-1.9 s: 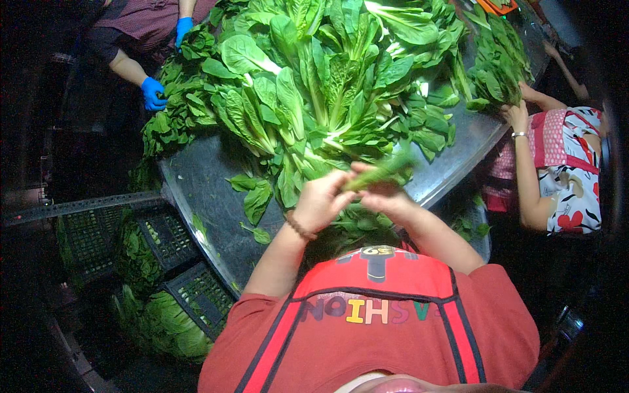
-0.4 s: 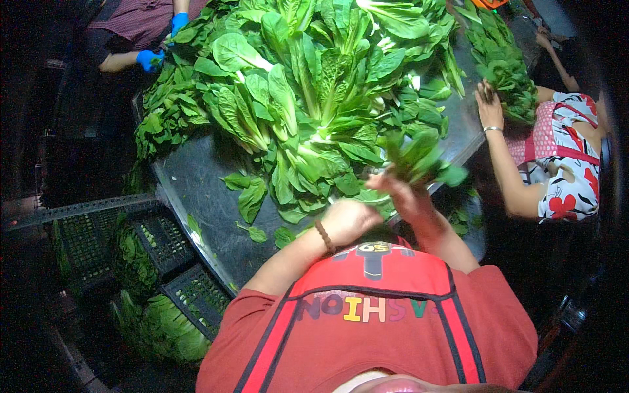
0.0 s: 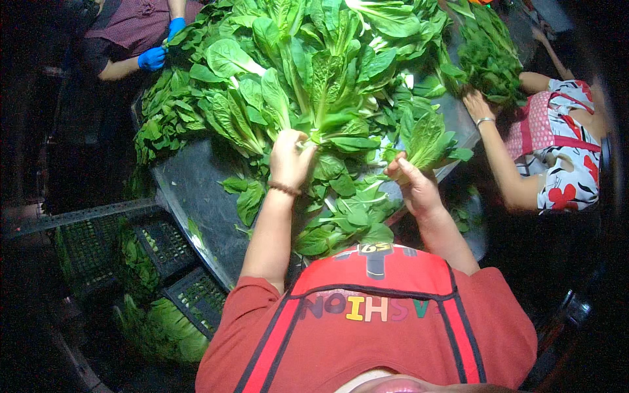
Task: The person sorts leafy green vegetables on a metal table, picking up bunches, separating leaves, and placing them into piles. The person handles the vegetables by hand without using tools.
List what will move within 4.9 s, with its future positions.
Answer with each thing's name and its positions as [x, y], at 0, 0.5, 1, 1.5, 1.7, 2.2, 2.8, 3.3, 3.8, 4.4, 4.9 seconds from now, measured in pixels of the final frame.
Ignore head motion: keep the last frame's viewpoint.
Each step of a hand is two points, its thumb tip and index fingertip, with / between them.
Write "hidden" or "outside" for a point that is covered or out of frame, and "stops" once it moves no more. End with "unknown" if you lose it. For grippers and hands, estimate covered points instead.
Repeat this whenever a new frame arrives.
bunch of leafy greens: [425, 142] [383, 143] [414, 127] [417, 118] [409, 113] [376, 121] [431, 113] [377, 122] [381, 120] [391, 118] [389, 112]
left hand: [313, 148]/[305, 139] [340, 177]/[335, 173] [354, 196]/[351, 181] [297, 145]/[292, 149] [282, 136]/[277, 141] [336, 177]/[335, 174] [330, 136]/[317, 122] [317, 152]/[322, 151] [344, 159]/[337, 149] [339, 158]/[329, 145] [260, 156]/[247, 156]
right hand: [403, 162]/[396, 156] [352, 170]/[347, 159] [393, 152]/[381, 136] [397, 138]/[391, 130] [389, 138]/[383, 129] [350, 157]/[343, 146] [411, 137]/[397, 131] [349, 156]/[345, 148] [355, 149]/[348, 144] [367, 140]/[356, 141] [375, 135]/[365, 136]

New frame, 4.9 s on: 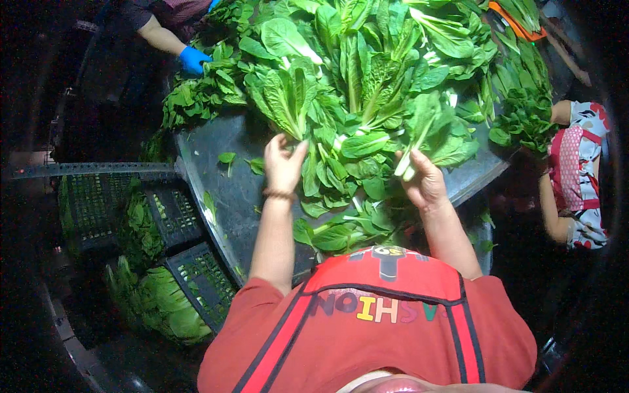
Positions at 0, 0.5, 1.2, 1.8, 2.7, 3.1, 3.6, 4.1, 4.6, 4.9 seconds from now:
bunch of leafy greens: [434, 133] [434, 134] [441, 135] [430, 150] [451, 156] [435, 155] [444, 150] [457, 150] [523, 137] [538, 96]
small green leaf with pale stem: hidden hidden hidden hidden hidden hidden hidden hidden [220, 128] [175, 193]
left hand: [295, 145]/[281, 142] [329, 151]/[335, 140] [300, 133]/[288, 133] [371, 179]/[374, 164] [370, 226]/[373, 221] [394, 192]/[390, 171] [389, 174]/[388, 163] [396, 176]/[393, 169] [266, 153]/[265, 152] [195, 193]/[200, 195]
right hand: [416, 152]/[406, 150] [404, 155]/[392, 155] [418, 153]/[404, 148] [384, 175]/[384, 156] [430, 166]/[418, 158] [406, 176]/[408, 159] [412, 169]/[399, 161] [415, 160]/[406, 155] [494, 148]/[487, 137] [535, 114]/[541, 109]

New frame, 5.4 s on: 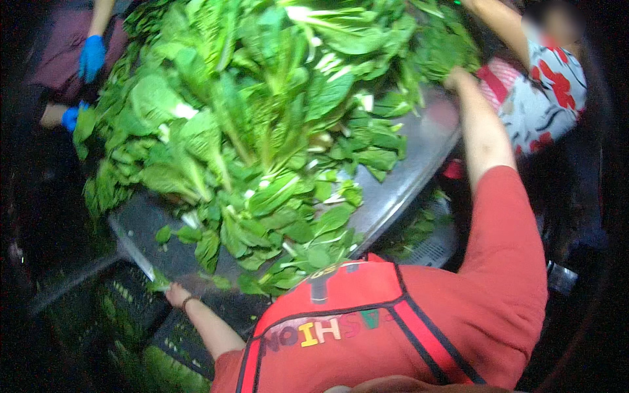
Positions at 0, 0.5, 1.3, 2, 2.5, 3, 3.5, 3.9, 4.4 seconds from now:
bunch of leafy greens: [442, 51] [444, 52] [478, 169] [478, 169] [478, 169] [478, 169] [478, 169] hidden hidden
bunch of leafy greens: hidden hidden [208, 181] [318, 174] [309, 189] [352, 163] [334, 173] [294, 179] [320, 162]
small green leaf with pale stem: [159, 283] [183, 255] hidden hidden hidden hidden hidden hidden hidden
left hand: [171, 283]/[172, 282] [199, 269]/[191, 272] [229, 235]/[231, 230] [174, 208]/[177, 207] [282, 241]/[276, 229] [212, 185]/[211, 181] [195, 235]/[182, 222] [278, 240]/[269, 227] [178, 206]/[183, 212]
right hand: [452, 84]/[454, 80] [465, 83]/[469, 61] [305, 248]/[294, 220] [299, 205]/[294, 217] [291, 227]/[279, 213] [334, 187]/[321, 177] [312, 209]/[297, 202] [284, 230]/[272, 218] [304, 199]/[293, 198]

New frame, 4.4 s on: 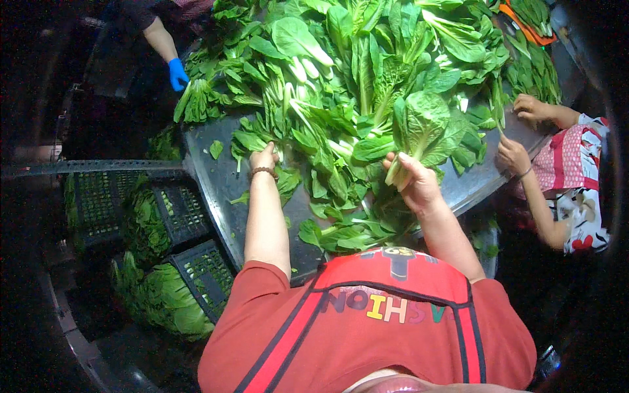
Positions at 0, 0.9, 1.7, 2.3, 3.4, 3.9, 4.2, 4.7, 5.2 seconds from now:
bunch of leafy greens: [425, 130] [452, 143] [430, 142] [443, 139] [434, 137] [439, 131] [442, 128] [453, 116] [449, 123]
left hand: [269, 142]/[270, 150] [286, 114]/[293, 102] [273, 148]/[272, 135] [378, 163]/[384, 147] [359, 161]/[350, 134] [395, 170]/[383, 133] [388, 159]/[396, 140] [297, 83]/[277, 83] [299, 134]/[310, 128]
right hand: [404, 155]/[392, 155] [424, 162]/[414, 156] [402, 170]/[392, 161] [424, 168]/[403, 147] [417, 156]/[404, 151] [420, 142]/[412, 135] [412, 145]/[402, 142] [437, 138]/[424, 130] [427, 147]/[412, 142]

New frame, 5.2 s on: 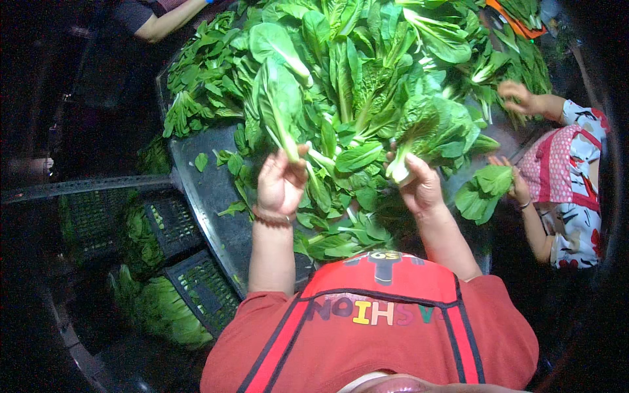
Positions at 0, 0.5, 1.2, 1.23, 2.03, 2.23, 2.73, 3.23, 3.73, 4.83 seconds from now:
bunch of leafy greens: [434, 130] [426, 145] [437, 132] [436, 133] [427, 132] [437, 125] [445, 122] [410, 132] [437, 131] [458, 131]
broad pale bok choy: [276, 47] [276, 47] [270, 48] [269, 53] [423, 128] [439, 127] [449, 123] hidden hidden hidden
left hand: [278, 150]/[289, 143] [392, 187]/[389, 157] [287, 84]/[286, 85] [282, 91]/[286, 90] [396, 185]/[394, 153] [409, 181]/[409, 146] [271, 98]/[277, 94] [383, 180]/[378, 156] [418, 197]/[418, 170] [387, 139]/[389, 121]
right hand: [411, 156]/[396, 150] [402, 175]/[391, 167] [418, 170]/[401, 168] [419, 169]/[402, 169] [414, 168]/[398, 167] [424, 156]/[406, 151] [440, 154]/[417, 144] [398, 173]/[385, 173] [425, 175]/[399, 168] [459, 159]/[431, 159]

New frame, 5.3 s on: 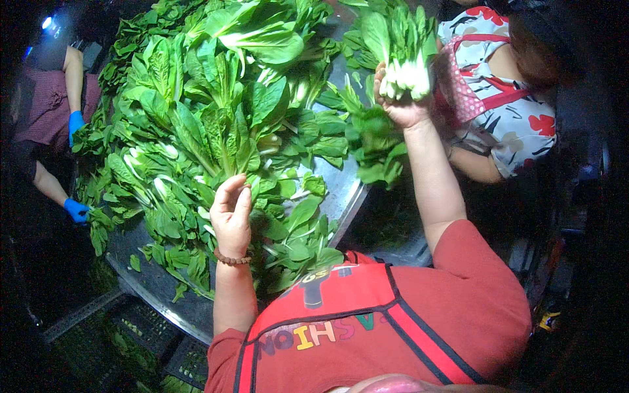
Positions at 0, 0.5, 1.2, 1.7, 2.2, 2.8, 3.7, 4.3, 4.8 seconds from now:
bunch of leafy greens: [403, 49] [453, 22] [371, 49] [376, 50] [370, 56] [370, 56] hidden hidden hidden
small bunch of leafy greens: hidden hidden hidden hidden hidden hidden [194, 219] [337, 141] [318, 162]
left hand: [247, 191]/[241, 177] [216, 194]/[210, 182] [198, 200]/[195, 192] [196, 212]/[192, 204] [204, 229]/[199, 222] [227, 241]/[222, 233] [211, 247]/[212, 243] [265, 260]/[259, 248] [233, 225]/[222, 213]
right hand: [420, 65]/[388, 60] [440, 37]/[433, 25] [383, 82]/[393, 49] [399, 78]/[411, 57] [399, 158]/[386, 132] [264, 212]/[248, 189] [249, 251]/[248, 262] [315, 160]/[309, 151] [302, 199]/[298, 192]

